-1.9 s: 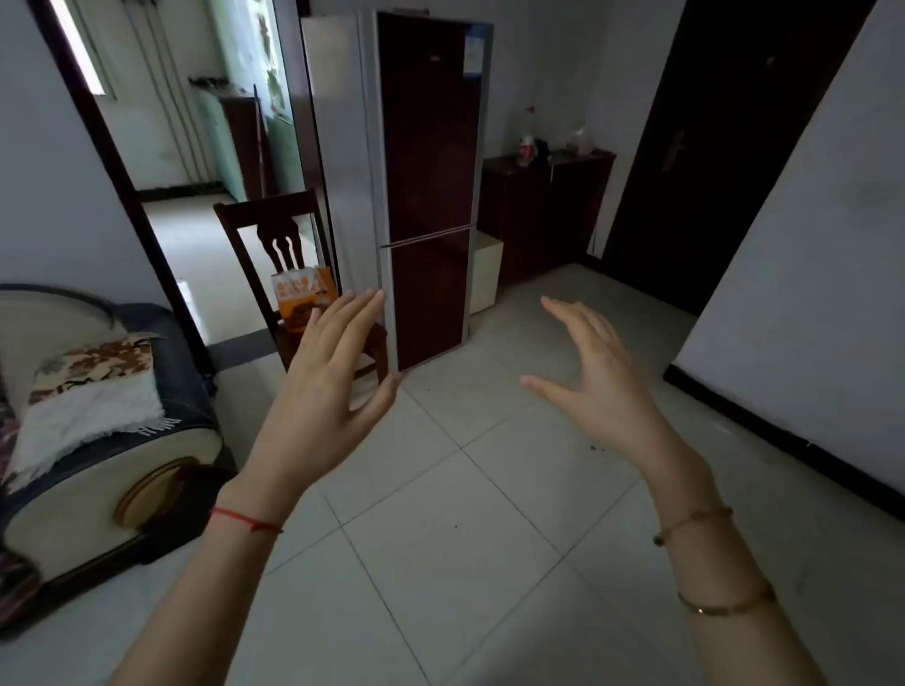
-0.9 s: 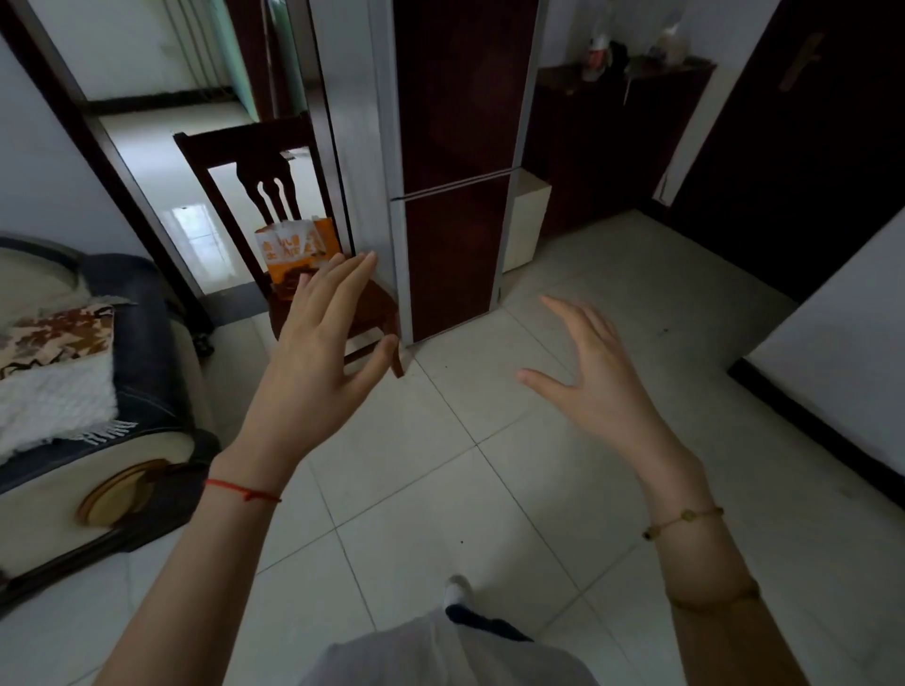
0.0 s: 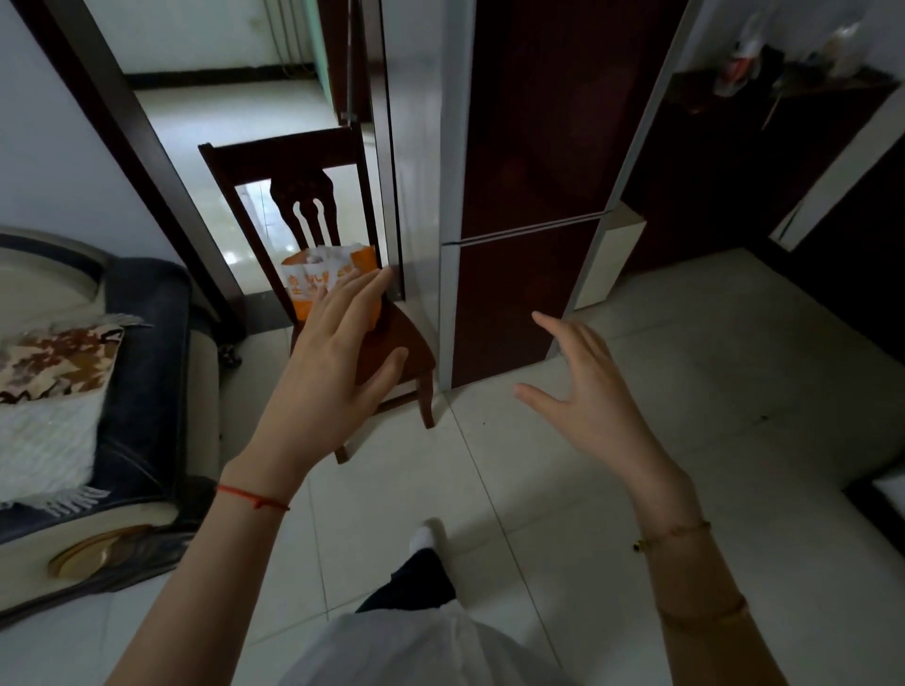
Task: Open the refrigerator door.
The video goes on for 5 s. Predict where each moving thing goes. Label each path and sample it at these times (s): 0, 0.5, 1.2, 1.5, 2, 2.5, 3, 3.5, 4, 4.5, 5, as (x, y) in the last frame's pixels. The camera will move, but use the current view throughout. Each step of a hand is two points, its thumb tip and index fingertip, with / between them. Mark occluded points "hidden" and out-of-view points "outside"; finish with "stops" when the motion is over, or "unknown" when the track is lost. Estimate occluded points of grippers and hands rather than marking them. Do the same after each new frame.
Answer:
dark red upper refrigerator door: (552, 113) (552, 113) (552, 113) (552, 113) (564, 45) (579, 44) (600, 59) (656, 79) (709, 85) (747, 80) (783, 63)
left hand: (404, 352)/(386, 272) (410, 192)/(397, 138) (449, 132)/(430, 85) (457, 113)/(430, 70) (452, 98)/(442, 66) (447, 99)/(447, 74) (476, 120)/(498, 111) (541, 102)/(553, 56) (602, 104)/(621, 56) (697, 128)/(722, 81) (795, 135)/(826, 86)
right hand: (513, 382)/(537, 311) (493, 227)/(517, 178) (497, 147)/(511, 107) (490, 115)/(500, 72) (468, 85)/(468, 40) (472, 77)/(476, 35) (500, 81)/(540, 27) (586, 98)/(609, 48) (700, 116)/(725, 74) (817, 129)/(855, 79) outside

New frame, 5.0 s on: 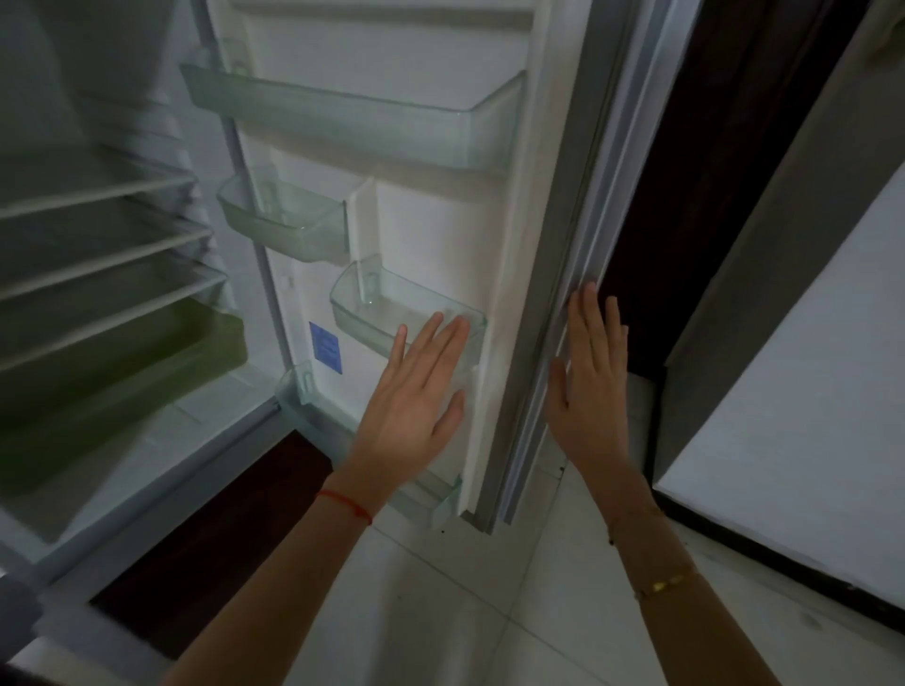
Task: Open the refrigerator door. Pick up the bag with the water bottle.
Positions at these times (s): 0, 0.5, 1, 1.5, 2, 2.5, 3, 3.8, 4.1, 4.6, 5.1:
dark red upper refrigerator door: (410, 248) (438, 225) (441, 202) (444, 191) (447, 183) (443, 175) (456, 183) (486, 202) stops
left hand: (458, 384)/(459, 323) (517, 342)/(514, 289) (538, 299)/(540, 254) (548, 277)/(548, 240) (548, 253)/(542, 218) (540, 243)/(533, 208) (540, 256)/(532, 214) (536, 311)/(516, 266) (524, 362)/(495, 318) (491, 479)/(438, 456) (370, 684)/outside
right hand: (564, 354)/(586, 295) (579, 302)/(605, 258) (584, 263)/(607, 224) (574, 237)/(591, 202) (559, 217)/(570, 185) (544, 204)/(551, 174) (549, 211)/(558, 178) (554, 273)/(545, 240) (535, 314)/(518, 279) (483, 405)/(447, 370) (364, 538)/(308, 502)

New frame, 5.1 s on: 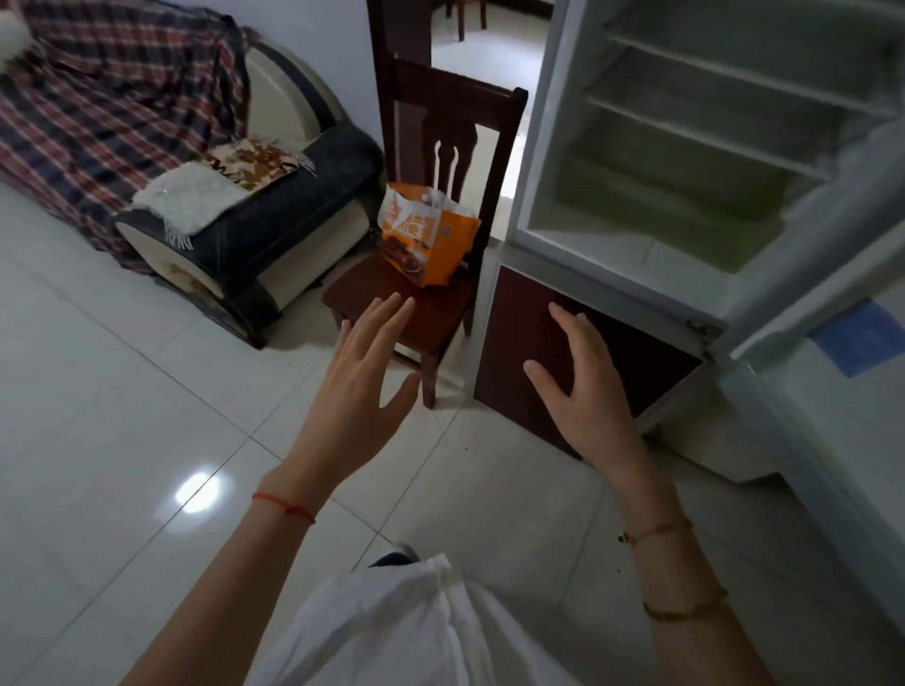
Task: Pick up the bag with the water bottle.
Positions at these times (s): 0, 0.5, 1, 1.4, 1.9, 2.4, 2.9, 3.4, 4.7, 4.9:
orange and white tote bag: (426, 235) (426, 235) (426, 235) (426, 235) (426, 235) (423, 229) (429, 254) (435, 267) (427, 244) (425, 243)
red-capped water bottle with red and white label: hidden hidden hidden hidden hidden (385, 143) (392, 165) (398, 184) (390, 155) (386, 153)
red-capped water bottle with blue picture label: hidden hidden hidden hidden hidden (421, 157) (428, 182) (434, 204) (417, 182) (410, 183)
left hand: (418, 375)/(409, 300) (322, 310)/(307, 245) (323, 241)/(308, 192) (348, 187)/(335, 149) (364, 178)/(358, 157) (368, 169)/(362, 163) (382, 186)/(368, 195) (390, 194)/(388, 205) (384, 163)/(391, 167) (382, 167)/(389, 169)
right hand: (529, 360)/(551, 302) (413, 300)/(429, 253) (398, 228)/(409, 191) (410, 170)/(418, 144) (423, 156)/(428, 142) (433, 149)/(435, 147) (435, 171)/(435, 179) (438, 211)/(447, 212) (437, 172)/(440, 183) (440, 162)/(436, 168)

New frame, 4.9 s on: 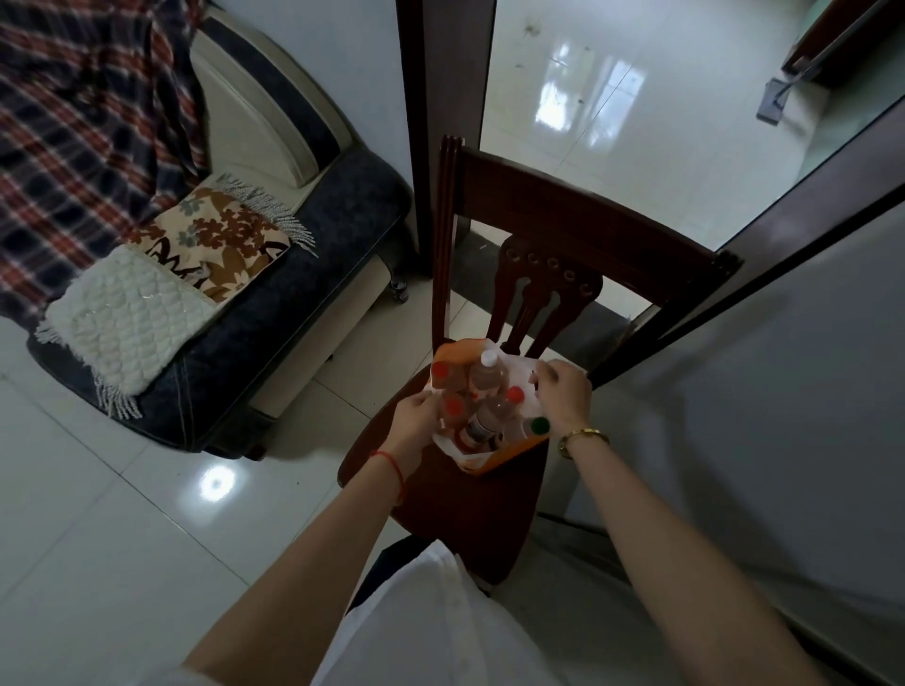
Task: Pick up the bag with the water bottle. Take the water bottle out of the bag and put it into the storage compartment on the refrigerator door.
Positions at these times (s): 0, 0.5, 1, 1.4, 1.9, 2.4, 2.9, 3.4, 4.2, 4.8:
orange and white tote bag: (488, 406) (482, 469) (499, 563) (509, 666) outside outside outside outside outside outside
red-capped water bottle with green mountain logo: (451, 414) (455, 506) outside outside outside outside outside outside outside outside
red-capped water bottle with red and white label: (448, 376) (463, 465) (488, 664) outside outside outside outside hidden hidden hidden
red-capped water bottle with blue picture label: (489, 417) (490, 517) outside outside outside outside outside hidden hidden hidden
green-capped water bottle: (522, 431) (514, 558) outside outside outside outside outside outside hidden hidden
left hand: (439, 394)/(454, 405) (441, 445)/(459, 460) (450, 608)/(474, 614) outside outside outside outside outside outside unknown
right hand: (542, 367)/(537, 391) (567, 448)/(551, 471) (610, 630)/outside outside outside outside outside outside outside unknown

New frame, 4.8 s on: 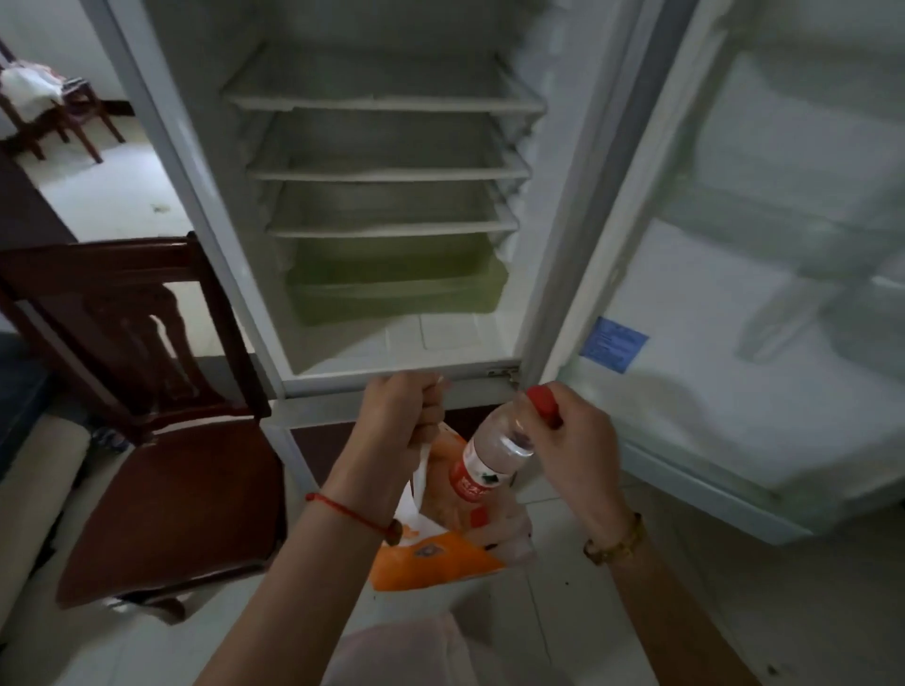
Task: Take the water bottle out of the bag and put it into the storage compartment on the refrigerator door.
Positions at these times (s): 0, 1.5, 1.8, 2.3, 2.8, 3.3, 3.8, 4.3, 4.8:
orange and white tote bag: (450, 521) (547, 447) (551, 449) (559, 474) (576, 507) (620, 527) (632, 517) (644, 515) (629, 496)
red-capped water bottle with green mountain logo: (498, 447) (584, 373) stops
red-capped water bottle with red and white label: hidden (543, 422) (548, 428) (536, 452) (545, 469) (606, 445) (704, 417) (664, 394) (632, 391)
red-capped water bottle with blue picture label: hidden (554, 441) (559, 447) (578, 466) (607, 498) (639, 509) (649, 505) (655, 505) (637, 489)
left hand: (434, 381)/(446, 379) (519, 335)/(536, 337) (523, 333)/(542, 335) (542, 344)/(557, 347) (544, 363)/(560, 362) (595, 368)/(618, 373) (608, 376)/(625, 377) (607, 382)/(635, 390) (598, 380)/(611, 378)
right hand: (517, 399)/(529, 413) (599, 322)/(610, 333) (604, 329)/(639, 332) (555, 443)/(564, 463) (556, 458)/(560, 464) (637, 429)/(648, 432) (742, 384)/(755, 380) (685, 360)/(701, 361) (647, 352)/(660, 359)

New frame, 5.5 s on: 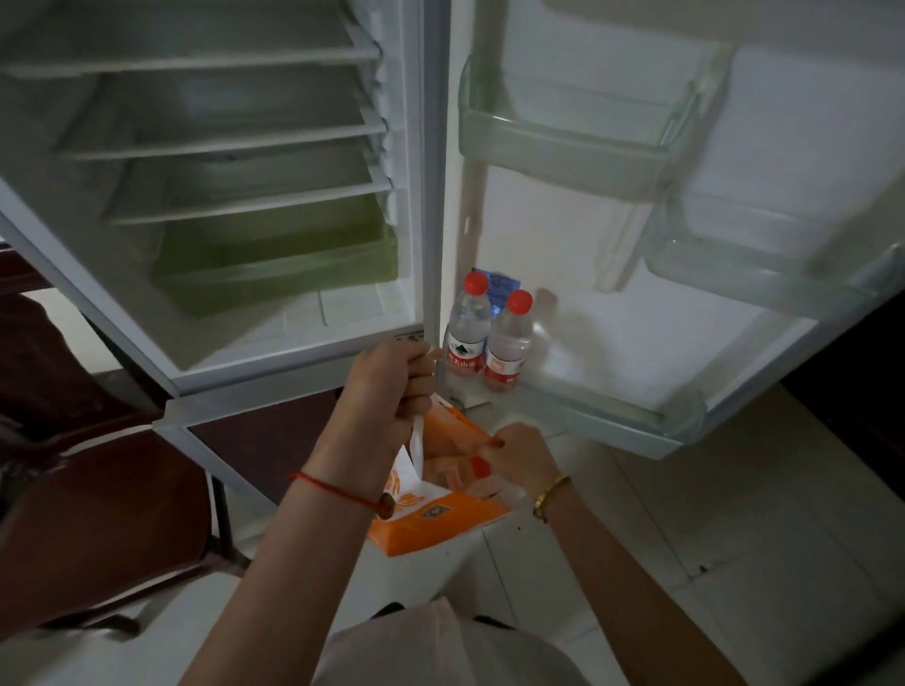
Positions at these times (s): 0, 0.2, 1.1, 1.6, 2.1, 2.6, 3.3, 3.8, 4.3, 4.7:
orange and white tote bag: (444, 484) (434, 505) (409, 538) (421, 509) (489, 459) (532, 447) (549, 453) (557, 478) (572, 497) (550, 501)
red-capped water bottle with blue picture label: (457, 471) (455, 486) (468, 480) (553, 394) (565, 338) (560, 344) (563, 354) stops
left hand: (427, 349)/(441, 351) (424, 365)/(436, 368) (421, 382)/(413, 396) (424, 367)/(438, 377) (465, 340)/(461, 344) (507, 330)/(519, 332) (518, 336)/(536, 347) (532, 347)/(554, 354) (544, 367)/(560, 373) (522, 377)/(533, 370)
right hand: (480, 444)/(499, 460) (469, 478)/(484, 482) (475, 459)/(495, 471) (563, 355)/(581, 352) (571, 300)/(588, 290) (561, 312)/(574, 305) (578, 328)/(594, 345) (538, 461)/(527, 459) (567, 502)/(556, 488) (527, 496)/(524, 470)

